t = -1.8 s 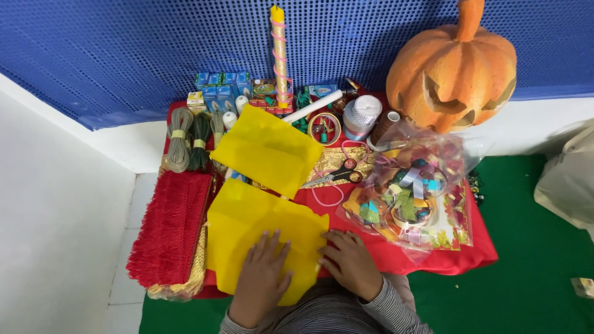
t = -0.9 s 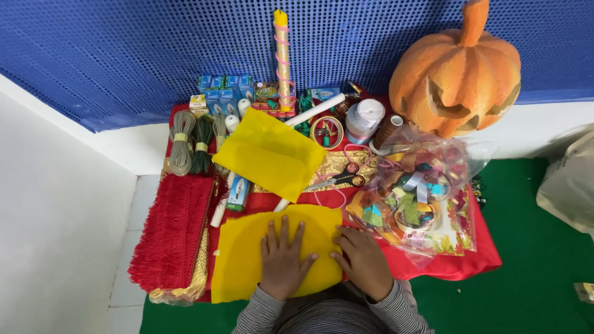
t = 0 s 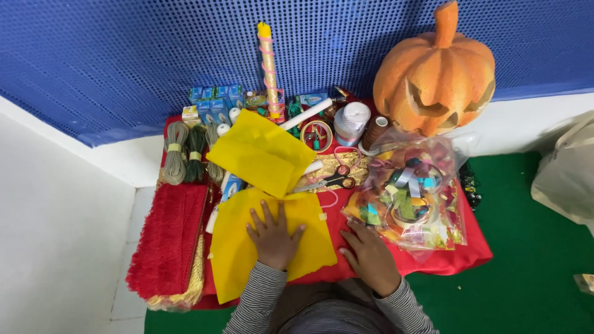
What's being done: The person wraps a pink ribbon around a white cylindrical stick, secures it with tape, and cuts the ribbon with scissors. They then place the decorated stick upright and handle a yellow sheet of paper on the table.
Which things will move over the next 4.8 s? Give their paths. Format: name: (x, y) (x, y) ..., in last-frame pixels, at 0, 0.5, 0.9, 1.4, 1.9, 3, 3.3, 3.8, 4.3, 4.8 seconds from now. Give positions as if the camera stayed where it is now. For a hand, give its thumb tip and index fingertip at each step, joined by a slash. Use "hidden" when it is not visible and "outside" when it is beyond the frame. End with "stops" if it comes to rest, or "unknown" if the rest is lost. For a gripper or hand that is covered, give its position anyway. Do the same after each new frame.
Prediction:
yellow sheet with rough edges: (272, 242) (276, 255) (275, 256) (276, 254) (277, 254) (275, 253) (275, 254) (275, 253) (288, 252) (288, 251)
small piece of beige tape: (323, 216) (323, 216) (323, 216) (323, 216) (338, 257) hidden hidden hidden hidden hidden
left hand: (304, 224)/(280, 202) (314, 250)/(292, 220) (315, 250)/(293, 220) (315, 249)/(293, 220) (313, 248)/(295, 219) (335, 256)/(333, 227) (338, 256)/(332, 227) (339, 256)/(332, 227) (351, 261)/(349, 232) (227, 267)/(209, 259)
right hand: (340, 249)/(342, 231) (343, 248)/(344, 231) (342, 247)/(340, 235) (342, 248)/(338, 242) (341, 246)/(339, 243) (339, 243)/(342, 241) (369, 222)/(375, 220) (425, 204)/(428, 202) (406, 231)/(407, 217) (320, 265)/(315, 246)

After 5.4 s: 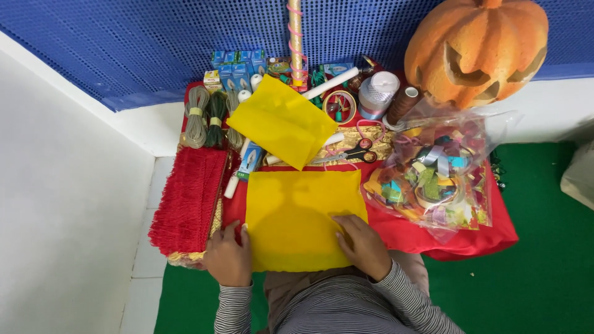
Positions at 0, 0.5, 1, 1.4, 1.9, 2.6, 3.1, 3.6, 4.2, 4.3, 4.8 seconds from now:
small piece of beige tape: (245, 226) (245, 227) (244, 229) (242, 230) (240, 233) (325, 241) hidden hidden hidden hidden hidden
left hand: (242, 227)/(235, 222) (244, 226)/(237, 221) (241, 228)/(240, 228) (239, 229)/(237, 230) (241, 230)/(241, 226) (323, 238)/(320, 237) (314, 233)/(316, 221) (316, 233)/(311, 209) (317, 234)/(312, 207) (318, 233)/(313, 206) (321, 232)/(315, 203)
right hand: (336, 233)/(332, 215) (335, 232)/(331, 215) (334, 230)/(331, 216) (333, 231)/(331, 217) (332, 228)/(331, 210) (326, 239)/(325, 237) (439, 185)/(436, 184) (451, 165)/(458, 159) (448, 158)/(454, 156) (436, 157)/(439, 156) (338, 146)/(330, 130)

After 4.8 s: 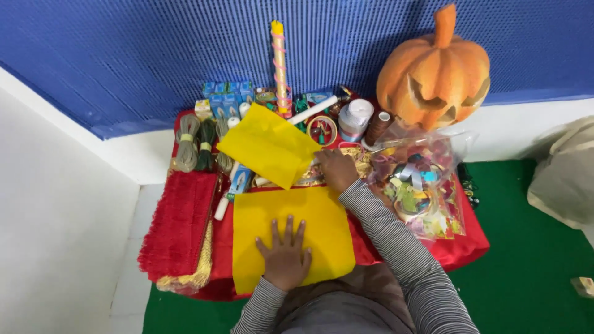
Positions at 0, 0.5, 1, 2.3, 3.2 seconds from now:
yellow sheet with rough edges: (292, 238) (292, 238) (292, 236) (288, 229) (303, 208)
white cylindrical stick: (291, 170) (298, 174) (341, 173) (328, 225) (317, 233)
left hand: (311, 248)/(303, 220) (319, 253)/(303, 220) (320, 251)/(303, 219) (309, 243)/(282, 221) (269, 219)/(270, 197)
right hand: (323, 166)/(315, 152) (326, 172)/(326, 167) (376, 173)/(373, 170) (375, 232)/(369, 219) (361, 236)/(355, 228)

